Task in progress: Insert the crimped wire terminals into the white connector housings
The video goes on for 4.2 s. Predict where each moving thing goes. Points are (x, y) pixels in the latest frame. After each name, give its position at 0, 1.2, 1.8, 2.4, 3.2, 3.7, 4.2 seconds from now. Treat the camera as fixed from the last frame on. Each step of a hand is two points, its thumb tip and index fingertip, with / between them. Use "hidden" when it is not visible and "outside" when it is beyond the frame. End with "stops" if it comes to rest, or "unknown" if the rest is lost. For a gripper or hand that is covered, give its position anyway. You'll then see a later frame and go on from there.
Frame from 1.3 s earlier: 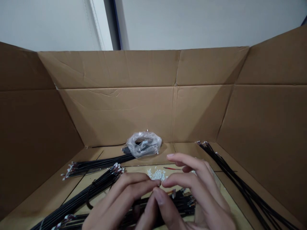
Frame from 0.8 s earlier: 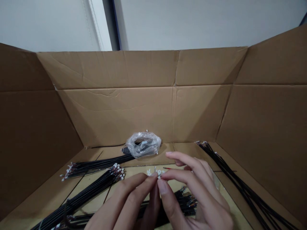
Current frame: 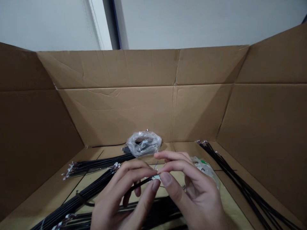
black cable with colored wires: (141, 183) (141, 182) (132, 178) (130, 178) (127, 178) (127, 174) (127, 174)
white connector housing: (158, 177) (162, 166) (155, 167) (153, 167) (149, 165) (150, 162) (150, 162)
left hand: (150, 179)/(156, 177) (149, 181)/(150, 192) (142, 171)/(142, 179) (143, 168)/(143, 179) (140, 167)/(143, 176) (140, 165)/(144, 170) (141, 164)/(147, 170)
right hand: (162, 171)/(158, 178) (160, 164)/(160, 171) (150, 165)/(145, 162) (150, 165)/(154, 173) (147, 161)/(143, 158) (151, 157)/(144, 155) (150, 157)/(146, 159)

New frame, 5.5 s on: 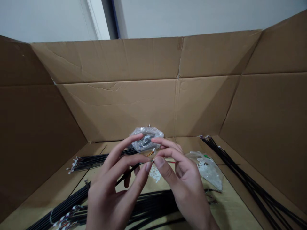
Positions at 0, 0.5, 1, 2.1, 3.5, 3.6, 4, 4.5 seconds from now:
black cable with colored wires: (133, 168) (134, 167) (135, 167) (135, 170) (128, 173) stops
white connector housing: (154, 150) (155, 151) (154, 150) (157, 154) (150, 161) stops
left hand: (147, 161)/(152, 164) (145, 163)/(153, 164) (146, 162)/(154, 167) (147, 168)/(155, 177) (141, 160)/(144, 171) (141, 160)/(143, 171) stops
right hand: (155, 155)/(152, 163) (159, 152)/(156, 157) (153, 162)/(155, 163) (160, 157)/(159, 154) (147, 161)/(150, 162) stops

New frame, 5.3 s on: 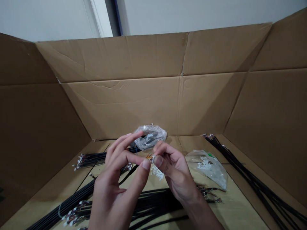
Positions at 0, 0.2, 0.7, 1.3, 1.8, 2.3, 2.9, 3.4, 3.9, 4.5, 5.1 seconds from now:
left hand: (144, 158)/(147, 170) (144, 159)/(147, 171) (143, 160)/(146, 172) (142, 156)/(147, 167) (145, 154)/(150, 160) (140, 156)/(146, 165) (141, 156)/(146, 165) (141, 157)/(146, 166) (141, 159)/(145, 169) (141, 161)/(146, 168) (144, 157)/(149, 162)
right hand: (153, 158)/(155, 161) (153, 158)/(155, 161) (151, 158)/(153, 164) (150, 156)/(151, 160) (152, 154)/(153, 157) (151, 156)/(152, 155) (150, 156)/(151, 157) (148, 156)/(150, 159) (149, 156)/(151, 164) (149, 155)/(149, 165) (152, 155)/(151, 158)

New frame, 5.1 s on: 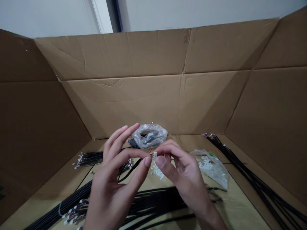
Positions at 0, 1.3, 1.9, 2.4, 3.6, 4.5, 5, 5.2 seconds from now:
black cable with colored wires: (135, 166) (142, 165) (148, 168) (149, 168) (151, 164) (151, 162) (163, 150) (163, 150)
white connector housing: (155, 155) (169, 157) (168, 155) (168, 154) (165, 152) (169, 148) stops
left hand: (146, 157)/(150, 162) (157, 163)/(166, 164) (160, 159)/(169, 160) (158, 159)/(171, 162) (155, 160)/(164, 158) (157, 155)/(166, 155) (157, 156)/(167, 153) (157, 156)/(165, 152)
right hand: (154, 155)/(153, 158) (168, 153)/(170, 164) (168, 150)/(171, 169) (167, 150)/(171, 164) (162, 149)/(163, 155) (168, 143)/(170, 154) stops

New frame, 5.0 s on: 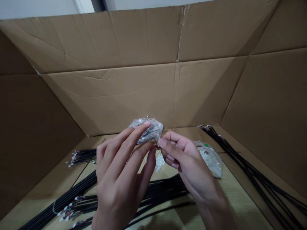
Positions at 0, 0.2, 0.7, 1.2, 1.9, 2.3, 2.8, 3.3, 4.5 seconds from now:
black cable with colored wires: (153, 143) (152, 144) hidden hidden (141, 153) (138, 154) (138, 155) (138, 159) (141, 150)

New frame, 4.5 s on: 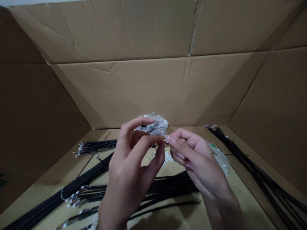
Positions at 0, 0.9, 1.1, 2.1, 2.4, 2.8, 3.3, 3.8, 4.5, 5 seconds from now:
black cable with colored wires: (153, 146) (152, 147) (151, 147) (144, 150) (143, 151) (143, 153) (145, 154) (143, 158) (142, 161) (140, 161)
white connector housing: (166, 139) (165, 139) (164, 139) (165, 139) (166, 139) (167, 140) (167, 141) (169, 145) (169, 149) (167, 149)
left hand: (157, 143)/(164, 144) (155, 145)/(162, 146) (154, 145)/(161, 147) (151, 142)/(158, 146) (151, 142)/(160, 146) (152, 144)/(162, 146) (151, 147)/(163, 148) (149, 148)/(164, 153) (147, 150)/(162, 156) (149, 151)/(163, 155)
right hand: (166, 133)/(171, 148) (163, 134)/(171, 149) (163, 135)/(171, 149) (164, 134)/(169, 147) (166, 135)/(170, 148) (167, 136)/(172, 147) (166, 136)/(172, 149) (167, 139)/(170, 152) (165, 154)/(162, 149) (164, 151)/(161, 146)

